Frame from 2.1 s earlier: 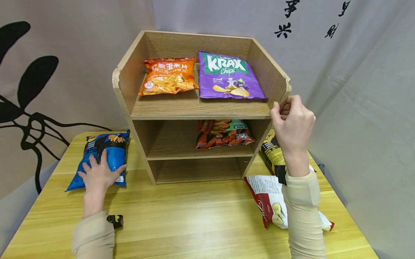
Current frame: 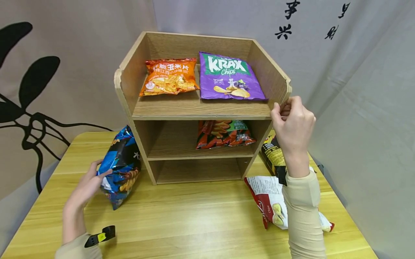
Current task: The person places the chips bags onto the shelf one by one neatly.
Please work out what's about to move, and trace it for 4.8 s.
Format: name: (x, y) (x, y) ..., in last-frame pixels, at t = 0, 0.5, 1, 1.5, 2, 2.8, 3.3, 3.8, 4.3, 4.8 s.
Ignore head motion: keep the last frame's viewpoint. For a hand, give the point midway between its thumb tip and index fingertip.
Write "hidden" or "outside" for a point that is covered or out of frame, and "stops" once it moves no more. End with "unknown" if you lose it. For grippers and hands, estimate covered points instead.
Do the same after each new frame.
blue and black Lay's chips bag: (121, 165) (121, 173) (123, 182) (121, 183) (119, 183) (117, 182) (115, 183) (109, 190) (98, 196) (102, 206)
left hand: (105, 165) (103, 177) (99, 175) (131, 172) (129, 174) (119, 172) (114, 174) (108, 182) (97, 194) (105, 206)

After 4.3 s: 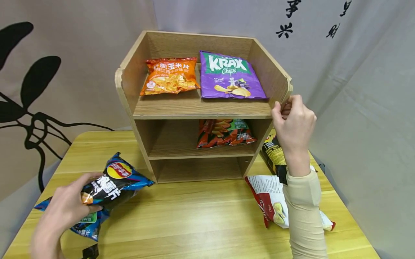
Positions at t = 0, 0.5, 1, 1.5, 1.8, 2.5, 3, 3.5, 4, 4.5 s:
blue and black Lay's chips bag: (99, 195) (104, 205) (101, 209) (99, 211) (98, 212) (128, 187) (148, 170) (161, 164) (165, 158) (168, 159)
left hand: (99, 193) (106, 205) (101, 207) (95, 210) (96, 211) (122, 187) (139, 170) (162, 172) (170, 156) (179, 174)

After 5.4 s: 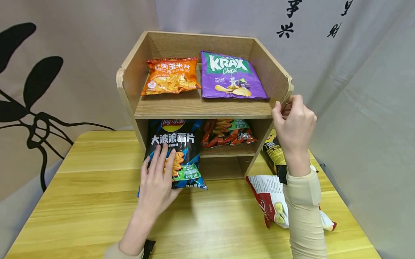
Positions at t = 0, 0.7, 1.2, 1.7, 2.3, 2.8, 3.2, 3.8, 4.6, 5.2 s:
blue and black Lay's chips bag: (173, 153) (174, 148) (174, 147) (175, 145) (175, 144) (174, 141) (173, 138) (177, 132) stops
left hand: (176, 168) (179, 162) (179, 163) (179, 160) (185, 162) (182, 158) (179, 156) (179, 143) (170, 141) (126, 91)

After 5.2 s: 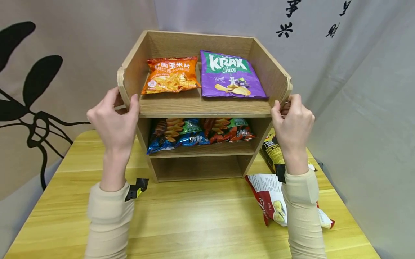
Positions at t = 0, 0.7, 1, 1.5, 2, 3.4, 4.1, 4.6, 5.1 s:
red and white Chuba cassava chips bag: (284, 201) (284, 201) (287, 200) (289, 200) (293, 193) (288, 190) (290, 184) (285, 187) (276, 196)
right hand: (278, 102) (259, 150) (256, 179) (259, 181) (268, 172) (264, 181) (277, 178) (268, 183) (254, 200)

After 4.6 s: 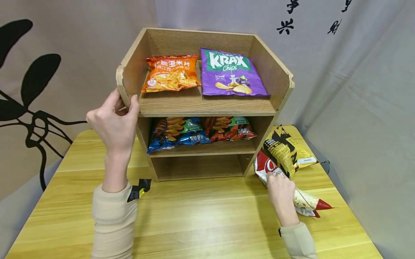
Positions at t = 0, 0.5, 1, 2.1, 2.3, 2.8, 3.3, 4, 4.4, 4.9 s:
red and white Chuba cassava chips bag: (287, 186) (278, 194) (280, 194) (277, 203) (265, 201) (236, 189) (228, 191) (217, 193) (209, 181) (197, 184)
right hand: (269, 181) (255, 199) (272, 188) (272, 191) (264, 189) (242, 176) (236, 179) (229, 180) (221, 173) (207, 171)

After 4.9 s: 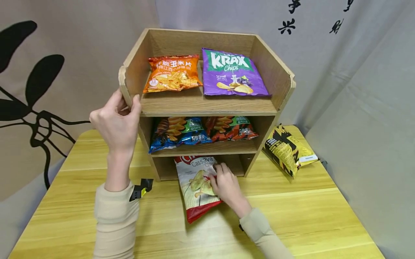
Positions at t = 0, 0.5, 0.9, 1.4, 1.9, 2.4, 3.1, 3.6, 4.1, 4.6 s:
red and white Chuba cassava chips bag: (198, 183) (199, 185) (193, 179) (189, 178) (188, 178) (185, 168) (184, 172) (182, 169) stops
right hand: (209, 171) (201, 202) (197, 185) (205, 181) (201, 182) (194, 175) (186, 183) (183, 178) (184, 173) (182, 180)

